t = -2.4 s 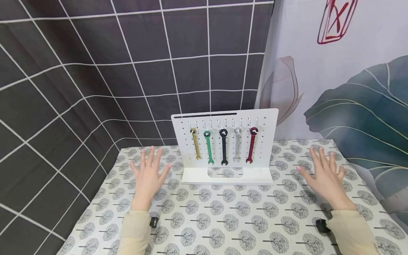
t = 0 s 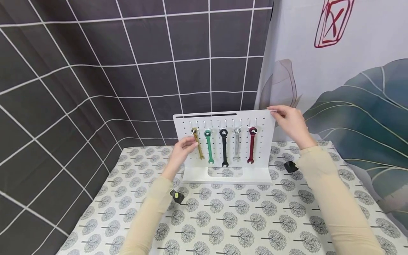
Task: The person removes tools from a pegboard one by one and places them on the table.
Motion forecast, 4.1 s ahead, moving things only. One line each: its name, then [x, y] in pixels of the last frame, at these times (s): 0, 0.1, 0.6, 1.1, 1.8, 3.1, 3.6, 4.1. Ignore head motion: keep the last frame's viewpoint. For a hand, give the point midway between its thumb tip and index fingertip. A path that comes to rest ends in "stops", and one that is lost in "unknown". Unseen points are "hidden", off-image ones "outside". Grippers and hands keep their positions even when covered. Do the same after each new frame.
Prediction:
gold wrench: [198, 144] [199, 145] [198, 147] [196, 149] [188, 148] [167, 162] [172, 169] [175, 176]
left hand: [199, 141] [200, 143] [202, 146] [200, 148] [192, 148] [170, 159] [175, 169] [178, 176]

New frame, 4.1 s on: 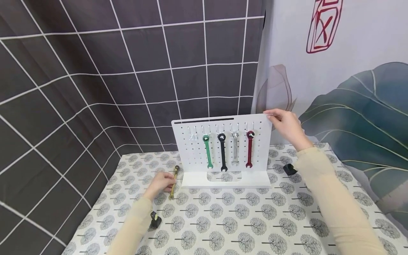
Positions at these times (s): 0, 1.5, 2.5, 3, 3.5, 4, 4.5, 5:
green wrench: [208, 152] [208, 152] [208, 152] [208, 152] [208, 151] [208, 153] [207, 155] [197, 155]
left hand: [178, 181] [178, 183] [193, 152] [205, 146] [214, 147] [214, 151] [213, 151] [200, 153]

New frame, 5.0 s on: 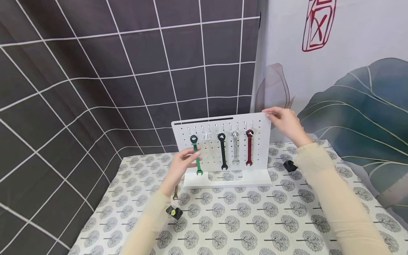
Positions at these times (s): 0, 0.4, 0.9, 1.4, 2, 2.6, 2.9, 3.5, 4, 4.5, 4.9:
green wrench: [197, 155] [172, 156] [157, 160] [159, 169] [164, 175] [164, 177] [163, 178] [163, 180] stops
left hand: [201, 152] [176, 152] [160, 154] [161, 163] [167, 169] [167, 172] [166, 174] [166, 176] [165, 177] [165, 177] [165, 169]

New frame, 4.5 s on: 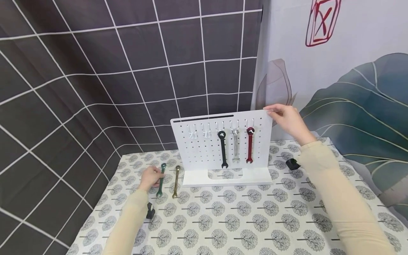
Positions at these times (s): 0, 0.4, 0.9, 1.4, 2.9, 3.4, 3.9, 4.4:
left hand: [164, 176] [165, 168] [168, 154] [182, 151] [227, 150] [227, 149] [226, 151] [226, 153]

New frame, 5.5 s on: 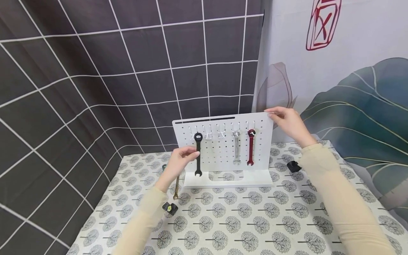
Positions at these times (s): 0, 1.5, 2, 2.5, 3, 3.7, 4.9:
black wrench: [198, 154] [145, 165] [148, 174] [148, 178] [148, 181] stops
left hand: [201, 152] [146, 155] [149, 167] [150, 172] [150, 176] [149, 178] [188, 153]

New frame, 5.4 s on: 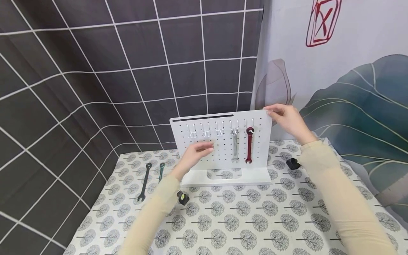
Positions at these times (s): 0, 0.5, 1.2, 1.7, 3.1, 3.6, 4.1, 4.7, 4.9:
silver wrench: [235, 145] [235, 145] [235, 145] [237, 146] [236, 149] [223, 138] [193, 125] [150, 127] [135, 130]
left hand: [215, 147] [231, 143] [237, 142] [240, 142] [239, 141] [224, 129] [192, 116] [146, 115] [132, 119]

